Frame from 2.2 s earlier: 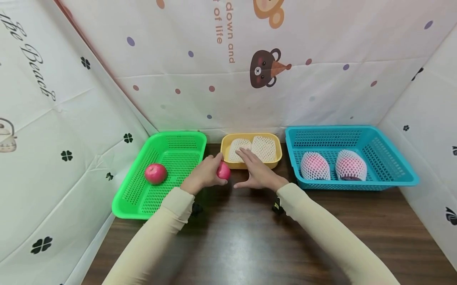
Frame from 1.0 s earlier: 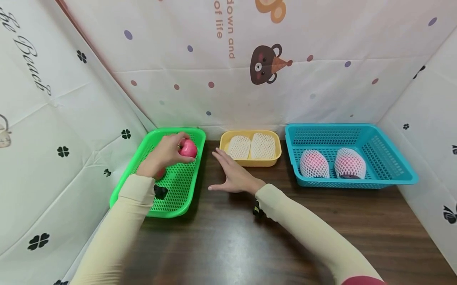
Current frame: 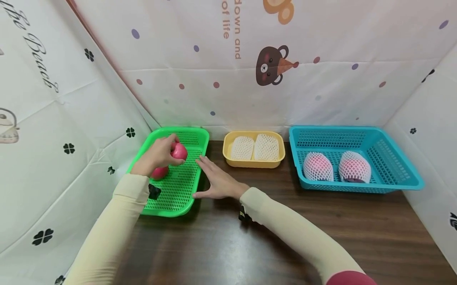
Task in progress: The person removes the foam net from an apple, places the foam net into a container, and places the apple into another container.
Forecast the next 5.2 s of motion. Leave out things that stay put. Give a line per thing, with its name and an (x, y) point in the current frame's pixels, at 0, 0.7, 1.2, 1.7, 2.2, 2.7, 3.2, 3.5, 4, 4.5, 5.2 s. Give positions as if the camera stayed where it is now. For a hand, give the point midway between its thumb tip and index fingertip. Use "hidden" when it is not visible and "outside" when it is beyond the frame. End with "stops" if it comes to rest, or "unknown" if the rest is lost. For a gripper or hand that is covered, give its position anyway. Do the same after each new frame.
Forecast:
red apple: (179, 153) (181, 159) (183, 163) (184, 165) stops
left hand: (180, 153) (182, 160) (186, 165) (188, 168) (189, 168) (189, 168) (191, 163) (190, 151) (199, 129) (226, 128) (257, 136)

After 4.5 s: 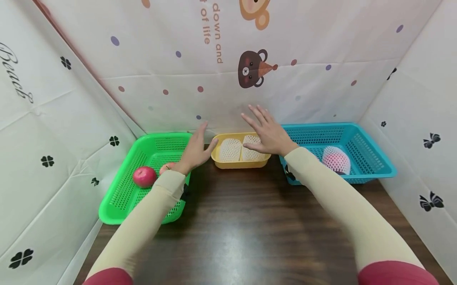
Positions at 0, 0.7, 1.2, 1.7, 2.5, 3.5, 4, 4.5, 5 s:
red apple: (336, 162) (336, 162) (336, 162) (336, 162) (336, 162) (336, 162) (336, 162) (325, 159) (323, 158)
white foam net: (336, 160) (336, 160) (336, 160) (336, 160) (336, 160) (336, 160) (336, 160) (322, 157) (319, 156)
left hand: (213, 131) (243, 137) (255, 143) (265, 149) (283, 157) (292, 163) unknown
right hand: (245, 130) (278, 124) (293, 123) (305, 127) (320, 134) (332, 147) (330, 151) stops

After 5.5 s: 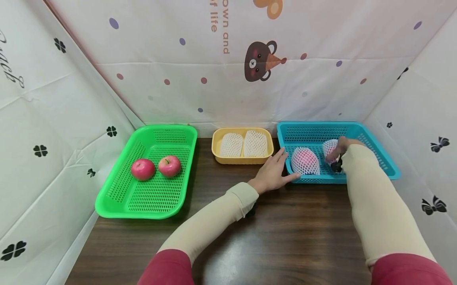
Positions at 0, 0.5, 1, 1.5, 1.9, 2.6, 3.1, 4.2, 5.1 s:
red apple: (334, 153) (332, 144) (331, 135) (326, 131) (323, 128) (309, 129) (296, 133) (262, 150) (244, 165)
white foam net: (332, 151) (331, 142) (329, 133) (325, 130) (321, 128) (307, 128) (294, 132) (259, 149) (243, 165)
left hand: (296, 164) (294, 164) (284, 157) (275, 152) (267, 151) (253, 149) (244, 150) (233, 154) (223, 156)
right hand: (335, 154) (336, 142) (333, 131) (329, 130) (325, 127) (312, 129) (298, 134) (264, 150) (246, 165)

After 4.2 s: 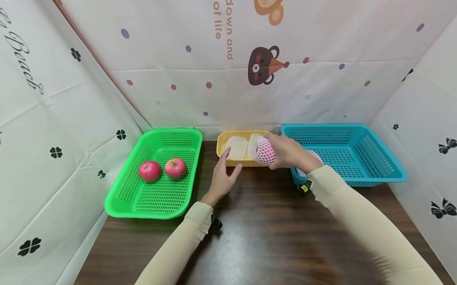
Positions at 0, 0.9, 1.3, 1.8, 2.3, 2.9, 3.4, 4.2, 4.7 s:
red apple: (265, 152) (248, 166) (242, 172) (238, 177) stops
white foam net: (263, 150) (246, 166) (240, 172) (236, 177) (234, 179) (233, 179) (234, 180) (234, 178) (237, 177)
left hand: (237, 156) (228, 158) (224, 159) (220, 162) unknown
right hand: (268, 152) (250, 167) (243, 173) (239, 178) (236, 179) (235, 179) (235, 179) (235, 179) (242, 174)

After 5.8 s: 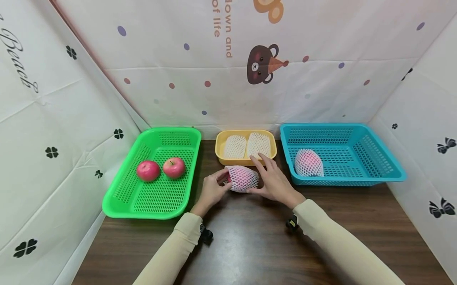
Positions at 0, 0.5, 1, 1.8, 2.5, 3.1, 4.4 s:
red apple: (239, 178) (238, 179) (238, 178) (236, 179) (231, 180) (230, 180) (220, 184)
left hand: (232, 177) (237, 178) (239, 177) (239, 177) (235, 179) (234, 180) (223, 184)
right hand: (250, 174) (253, 176) (255, 177) (258, 178) (253, 178) (247, 180) (251, 175)

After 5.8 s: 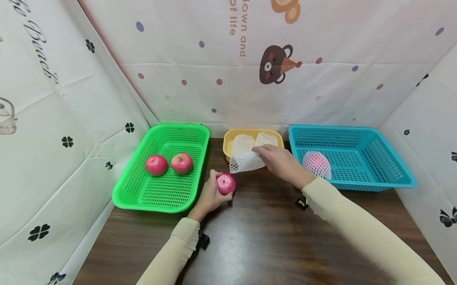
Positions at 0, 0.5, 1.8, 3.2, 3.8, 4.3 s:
white foam net: (246, 162) (243, 148) (241, 134) (242, 139) (241, 141) (239, 143)
right hand: (257, 154) (254, 143) (249, 138) (245, 142) (234, 148) (232, 151)

